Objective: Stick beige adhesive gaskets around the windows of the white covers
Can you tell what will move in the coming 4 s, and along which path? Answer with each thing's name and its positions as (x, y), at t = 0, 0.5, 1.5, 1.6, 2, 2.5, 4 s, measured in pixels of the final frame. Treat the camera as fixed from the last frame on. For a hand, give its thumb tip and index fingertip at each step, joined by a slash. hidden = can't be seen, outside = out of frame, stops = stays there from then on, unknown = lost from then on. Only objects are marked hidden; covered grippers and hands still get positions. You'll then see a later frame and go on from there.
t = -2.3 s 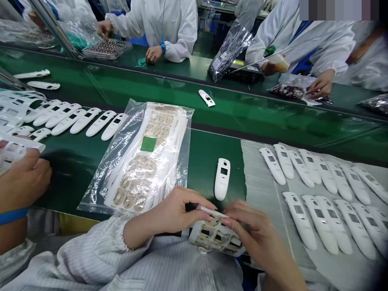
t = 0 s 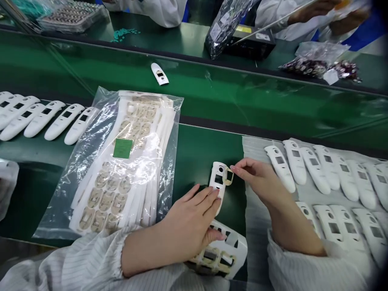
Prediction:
white backing sheet of beige gaskets: (219, 251) (227, 229) (227, 226) (227, 226) (227, 227) (227, 227) (220, 255)
white plastic cover with window: (217, 184) (217, 184) (217, 184) (217, 184) (217, 184) (217, 184) (234, 182)
beige adhesive gasket: (228, 175) (222, 169) (220, 169) (220, 169) (221, 169) (222, 169) (236, 174)
left hand: (228, 237)/(224, 201) (228, 236)/(222, 198) (227, 231)/(221, 200) (227, 232)/(221, 200) (226, 231)/(221, 201) (226, 230)/(221, 201) (207, 209)/(211, 192)
right hand: (229, 165)/(234, 172) (227, 168)/(233, 176) (226, 171)/(231, 177) (227, 171)/(232, 177) (226, 172)/(231, 177) (227, 171)/(230, 176) (233, 160)/(241, 159)

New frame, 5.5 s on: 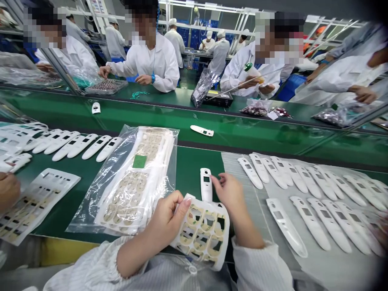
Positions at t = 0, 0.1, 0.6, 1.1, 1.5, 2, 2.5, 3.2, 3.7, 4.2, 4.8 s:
white backing sheet of beige gaskets: (203, 230) (199, 223) (201, 209) (216, 219) (215, 224) (215, 217) (216, 214) (214, 211) (209, 205) (196, 207) (199, 221)
beige adhesive gasket: hidden hidden hidden hidden hidden hidden hidden hidden hidden (204, 206) (206, 176)
left hand: (189, 198)/(181, 214) (186, 195)/(181, 210) (185, 188)/(183, 174) (214, 207)/(215, 215) (211, 210)/(213, 216) (202, 209)/(213, 214) (203, 206)/(211, 213) (203, 200)/(211, 204) (207, 192)/(206, 199) (200, 185)/(200, 190) (200, 202)/(209, 192)
right hand: (212, 174)/(217, 177) (228, 177)/(224, 180) (216, 209)/(217, 214) (223, 223)/(221, 218) (226, 219)/(223, 214) (231, 227)/(224, 216) unknown

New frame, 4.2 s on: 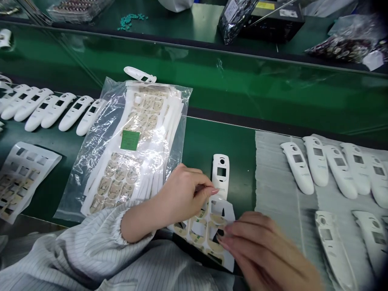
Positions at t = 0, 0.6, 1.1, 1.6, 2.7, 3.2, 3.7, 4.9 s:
white plastic cover with window: (220, 177) (220, 177) (220, 177) (220, 177) (220, 177) (220, 177) (220, 178) (241, 132)
beige adhesive gasket: (218, 238) (223, 163) (217, 158) (218, 159) (219, 160) (221, 162) (221, 163) (251, 131)
left hand: (214, 189)/(213, 196) (210, 205)/(225, 192) (209, 205)/(225, 191) (210, 204)/(225, 191) (210, 205)/(225, 191) (209, 205)/(225, 191) (209, 204)/(224, 191) (215, 192)/(223, 184)
right hand: (240, 243)/(228, 243) (228, 160)/(232, 165) (227, 163)/(231, 167) (225, 162)/(231, 168) (225, 164)/(229, 168) (227, 159)/(228, 157) (227, 162)/(227, 158) (257, 141)/(258, 135)

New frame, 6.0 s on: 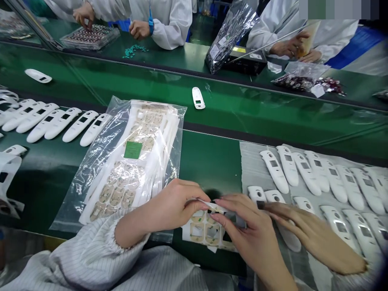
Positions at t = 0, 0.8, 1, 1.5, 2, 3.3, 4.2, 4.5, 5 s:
white backing sheet of beige gaskets: (207, 226) (214, 223) (215, 220) (218, 219) (215, 222) (202, 254) (202, 236) stops
white plastic cover with window: (258, 196) (258, 196) (258, 196) (258, 196) (258, 196) (211, 192) (208, 191) stops
beige adhesive gasket: hidden hidden hidden hidden (239, 261) hidden (205, 180) stops
left hand: (210, 203)/(214, 205) (212, 207)/(213, 212) (210, 207)/(214, 210) (211, 208)/(214, 211) (209, 193)/(208, 200) (211, 223)/(207, 230) (210, 226)/(210, 221) stops
right hand: (218, 213)/(216, 204) (224, 215)/(223, 220) (229, 217)/(229, 211) (233, 225)/(229, 222) (246, 262)/(249, 272) (214, 193)/(238, 171) (207, 173)/(214, 180) stops

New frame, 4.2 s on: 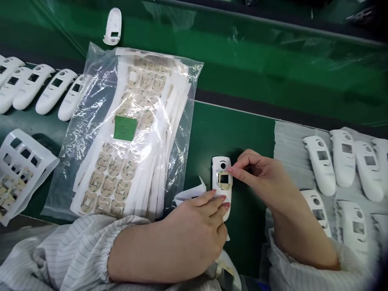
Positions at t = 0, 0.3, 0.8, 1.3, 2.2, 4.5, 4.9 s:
white backing sheet of beige gaskets: (212, 242) (213, 242) (215, 246) (214, 245) (216, 245) hidden outside
white plastic cover with window: (317, 212) (317, 212) (317, 212) (317, 212) (317, 212) (287, 219) (256, 249)
beige adhesive gasket: (224, 179) (224, 179) (224, 179) (224, 179) (224, 178) (241, 67) (241, 67)
right hand: (226, 167)/(233, 174) (226, 167)/(234, 174) (228, 167)/(234, 174) (227, 167)/(234, 174) (227, 167)/(233, 175) (276, 192)/(288, 186) (318, 233)/(279, 203)

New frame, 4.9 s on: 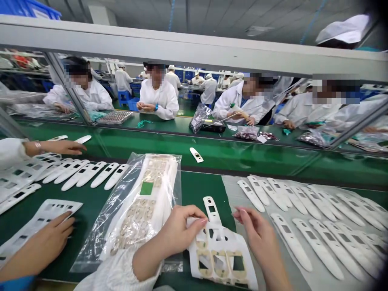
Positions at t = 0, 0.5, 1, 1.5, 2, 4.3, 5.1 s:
white backing sheet of beige gaskets: (221, 257) (217, 259) (219, 256) (217, 242) (219, 244) (217, 240) (222, 265)
left hand: (206, 218)/(208, 224) (216, 241)/(213, 230) (208, 226)/(202, 242) (224, 253)/(219, 214) (220, 239)/(224, 238) (215, 221)/(211, 236) (220, 248)/(218, 243)
right hand: (235, 210)/(229, 211) (221, 246)/(221, 251) (231, 248)/(229, 260) (239, 249)/(234, 256) (232, 247)/(229, 247) (235, 210)/(233, 217) (212, 201)/(217, 206)

